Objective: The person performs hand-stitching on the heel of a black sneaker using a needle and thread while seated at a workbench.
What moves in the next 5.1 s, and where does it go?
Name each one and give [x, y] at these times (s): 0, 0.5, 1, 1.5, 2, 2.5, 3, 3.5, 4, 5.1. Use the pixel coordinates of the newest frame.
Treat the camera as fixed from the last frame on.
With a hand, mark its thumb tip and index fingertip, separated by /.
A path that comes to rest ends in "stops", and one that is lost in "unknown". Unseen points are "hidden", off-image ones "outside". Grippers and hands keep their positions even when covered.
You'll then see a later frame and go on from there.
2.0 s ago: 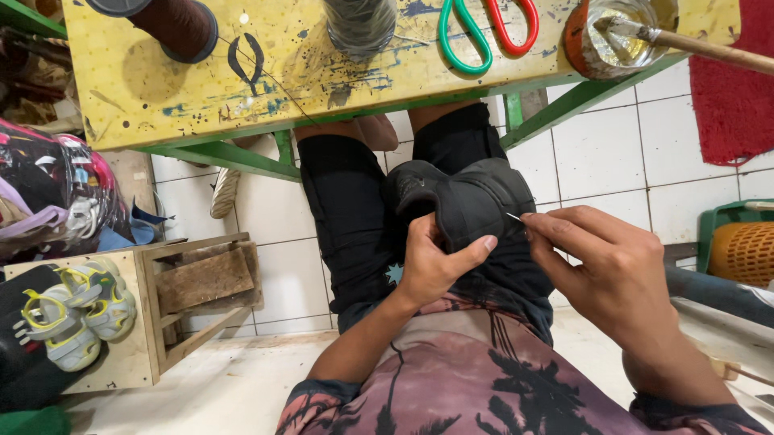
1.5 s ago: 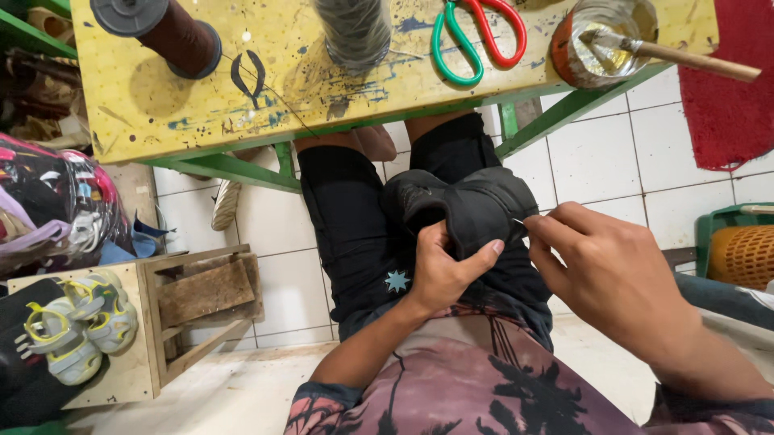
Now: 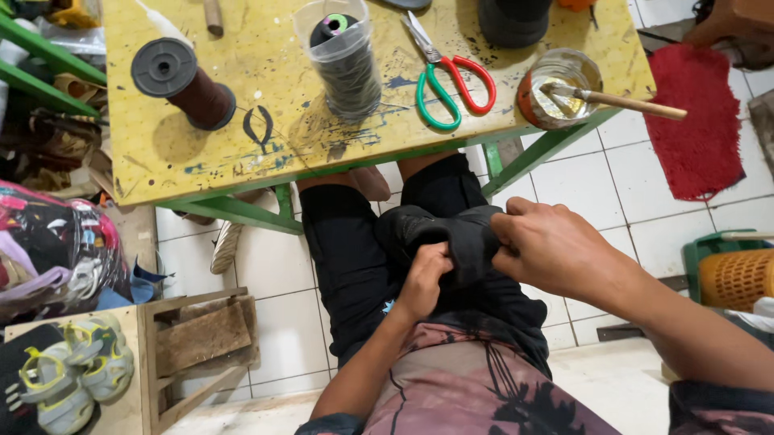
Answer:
left hand: [442, 261]/[459, 266] [462, 263]/[472, 260] [448, 259]/[450, 263] [431, 251]/[435, 254] [459, 252]/[476, 247] [462, 248]/[478, 245] stops
right hand: [504, 253]/[517, 250] [509, 254]/[516, 249] [513, 254]/[513, 245] [515, 251]/[515, 243] [532, 246]/[513, 235] [534, 245]/[514, 234] [529, 242]/[515, 237] stops

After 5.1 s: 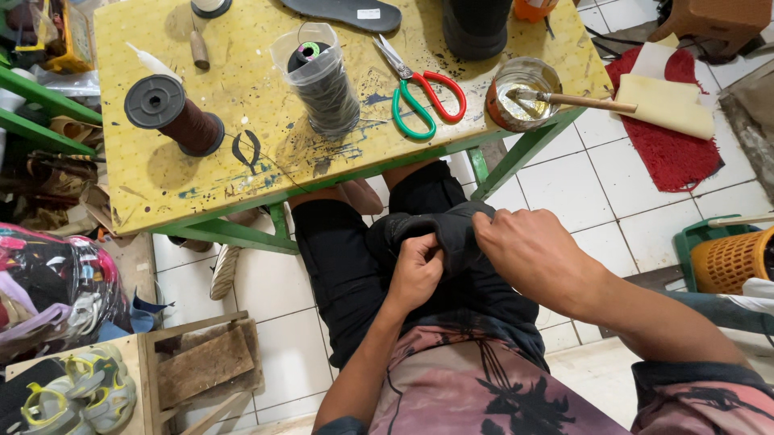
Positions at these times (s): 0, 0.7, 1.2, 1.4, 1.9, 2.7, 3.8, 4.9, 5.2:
left hand: [445, 245]/[461, 243] [444, 244]/[460, 246] [449, 239]/[465, 242] [453, 243]/[467, 242] [454, 244]/[469, 242] [456, 239]/[473, 235] [449, 233]/[459, 236] [442, 225]/[451, 229] [440, 225]/[450, 225]
right hand: [505, 236]/[498, 235] [505, 235]/[499, 238] [510, 236]/[495, 228] [519, 233]/[502, 231] [518, 235]/[504, 231] [520, 227]/[499, 222] [515, 225]/[510, 236] [515, 220]/[508, 207] [491, 218]/[476, 198]

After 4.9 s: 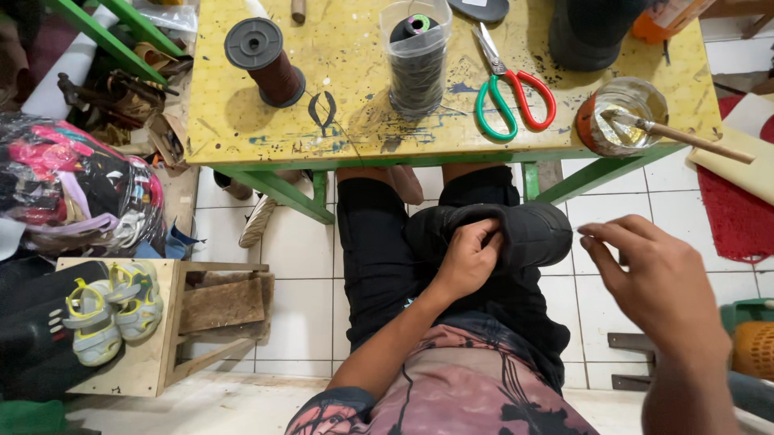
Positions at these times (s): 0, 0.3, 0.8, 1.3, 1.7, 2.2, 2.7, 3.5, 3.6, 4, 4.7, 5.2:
black sneaker: [508, 234] [501, 232] [500, 227] [498, 227] [487, 216] [477, 214] [490, 221] [490, 223] [486, 226] [487, 232] [478, 232] [486, 232]
sewing needle with thread: [576, 231] [566, 227] [550, 221] [576, 221] [579, 283] hidden hidden hidden hidden hidden hidden hidden
left hand: [502, 232]/[510, 238] [500, 231]/[509, 234] [503, 237]/[509, 234] [493, 230]/[501, 224] [473, 213]/[482, 207] [457, 210]/[465, 203] [482, 222]/[491, 213] [416, 233]/[421, 259] [453, 235]/[466, 246] [480, 245]/[488, 235] [470, 245]/[473, 233] [475, 250]/[476, 234]
right hand: [588, 245]/[583, 230] [562, 237]/[551, 213] [564, 225]/[558, 229] [558, 240]/[556, 250] [604, 314]/[616, 332] [647, 398]/[651, 372] [588, 251]/[591, 221] [511, 228]/[523, 202] [505, 232]/[517, 207] [501, 241]/[516, 199] [498, 252]/[524, 215] [504, 248]/[546, 253]

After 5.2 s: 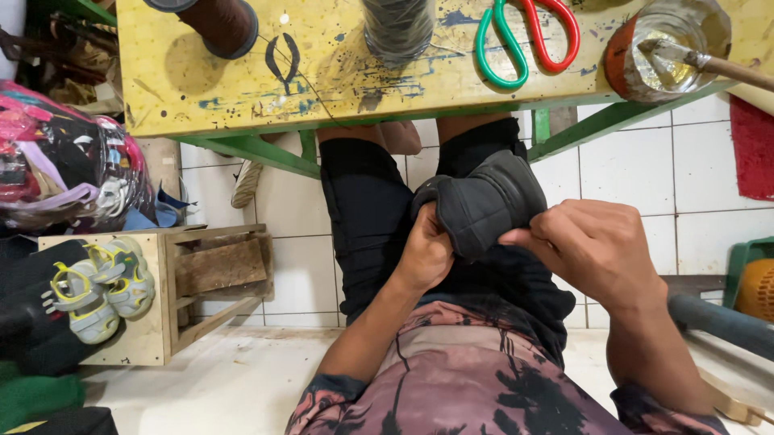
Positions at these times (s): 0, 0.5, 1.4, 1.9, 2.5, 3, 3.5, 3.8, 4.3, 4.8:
black sneaker: [484, 203] [494, 205] [494, 213] [492, 215] [492, 216] [490, 214] [493, 214] [491, 214] [488, 211] [510, 209]
left hand: [470, 224]/[471, 206] [479, 230]/[487, 210] [478, 243]/[490, 242] [478, 246]/[486, 253] [474, 252]/[465, 265] [474, 248]/[468, 261] [495, 244]/[511, 236] [503, 240]/[509, 240] [505, 232]/[507, 240] [504, 227]/[506, 228]
right hand: [502, 235]/[554, 242] [521, 239]/[574, 239] [610, 236]/[581, 219] [562, 235]/[553, 226] [567, 228]/[549, 223] [565, 229]/[543, 219] [570, 235]/[563, 231] [565, 237]/[569, 232] [549, 227]/[570, 222] [606, 223]/[589, 217]

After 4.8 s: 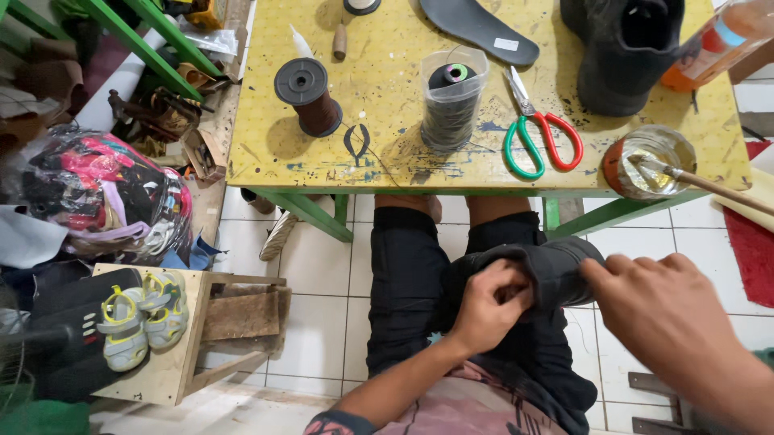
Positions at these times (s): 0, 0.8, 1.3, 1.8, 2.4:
black sneaker: [536, 272] [543, 277] [545, 275] [549, 266] [554, 265]
left hand: [531, 286]/[533, 287] [553, 290]/[567, 280] [545, 290]/[558, 291] [554, 283]/[566, 285] [557, 271]/[562, 271]
right hand: [616, 289]/[601, 283] [617, 295]/[619, 288] [626, 298]/[621, 293] [624, 277]/[611, 272] [640, 278]/[639, 285]

